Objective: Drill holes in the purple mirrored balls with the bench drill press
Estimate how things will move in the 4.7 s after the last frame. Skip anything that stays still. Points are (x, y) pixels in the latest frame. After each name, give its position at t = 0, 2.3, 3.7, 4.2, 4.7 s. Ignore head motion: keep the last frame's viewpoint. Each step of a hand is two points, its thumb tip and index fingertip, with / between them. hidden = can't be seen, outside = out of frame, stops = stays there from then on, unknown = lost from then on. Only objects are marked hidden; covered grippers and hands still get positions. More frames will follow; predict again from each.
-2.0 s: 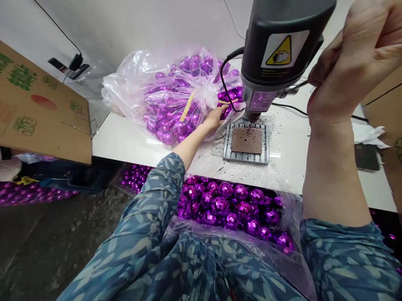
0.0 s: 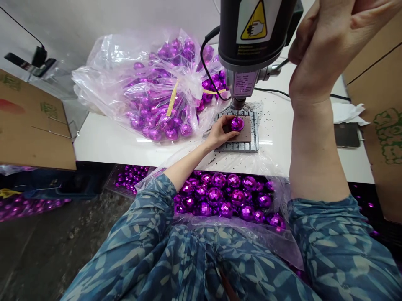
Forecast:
purple mirrored ball: hidden hidden (230, 121) (236, 124) (238, 125)
left hand: (240, 133)/(236, 119) (205, 109)/(211, 101) (231, 126)/(228, 114) (238, 132)/(236, 117) (241, 133)/(235, 119)
right hand: outside/(334, 20) outside outside unknown

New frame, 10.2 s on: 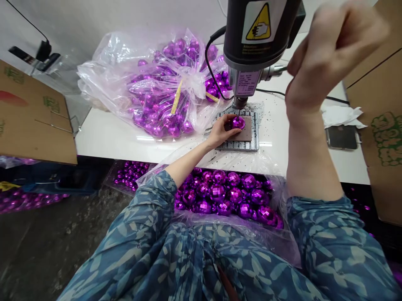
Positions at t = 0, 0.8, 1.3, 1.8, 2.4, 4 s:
drill press feed lever: (285, 69) (287, 64) (289, 62) (289, 63) (288, 62) (281, 83)
purple mirrored ball: hidden hidden (214, 93) (214, 111) (235, 123) (239, 124)
left hand: (240, 130)/(237, 118) (240, 161)/(244, 161) (218, 100)/(217, 92) (213, 107)/(214, 107) (238, 131)/(236, 117) (242, 132)/(237, 119)

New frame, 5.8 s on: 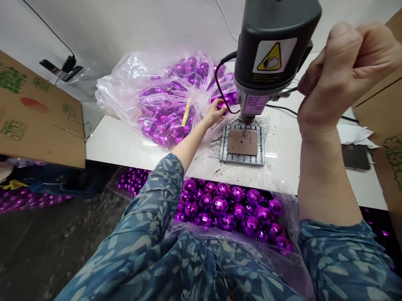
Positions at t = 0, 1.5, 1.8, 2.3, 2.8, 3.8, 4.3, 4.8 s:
drill press feed lever: (294, 89) (294, 93) (294, 94) (292, 96) (289, 101) hidden hidden (296, 85)
purple mirrored ball: (222, 106) (238, 132) (241, 135) (244, 138) (244, 138) (238, 164) (236, 203) (236, 203)
left hand: (229, 108)/(227, 104) (241, 137)/(236, 127) (243, 142)/(239, 130) (246, 146)/(241, 132) (246, 146)/(241, 132) (242, 174)/(239, 157) (227, 139)/(230, 139) unknown
right hand: (344, 19)/(334, 76) (355, 31)/(342, 68) (357, 39)/(342, 70) (338, 48)/(323, 89) (308, 100)/(305, 122) unknown

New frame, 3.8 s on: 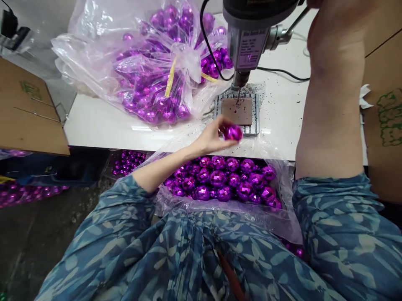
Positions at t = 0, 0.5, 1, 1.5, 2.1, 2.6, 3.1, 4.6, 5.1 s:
drill press feed lever: hidden hidden (303, 17) (302, 20) (301, 18) (304, 11) (303, 18) (297, 26) hidden
purple mirrored ball: (233, 133) (233, 172) (233, 172) (233, 172) (233, 172) (233, 172) (233, 172) (233, 172) hidden
purple mirrored ball: hidden hidden hidden (218, 98) (233, 103) (238, 106) (239, 107) (238, 107) hidden
left hand: (237, 143)/(234, 127) (220, 109)/(224, 109) unknown

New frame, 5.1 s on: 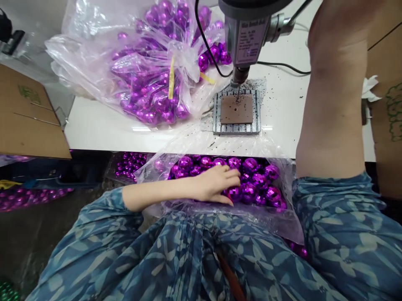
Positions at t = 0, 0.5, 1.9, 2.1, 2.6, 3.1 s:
purple mirrored ball: hidden (205, 61) (227, 99) (225, 99) (234, 103) (240, 105)
left hand: (236, 204)/(239, 190) (210, 77)/(215, 75) (229, 98)/(221, 94) (228, 99)/(222, 91) (237, 108)/(229, 92) (243, 113)/(238, 98)

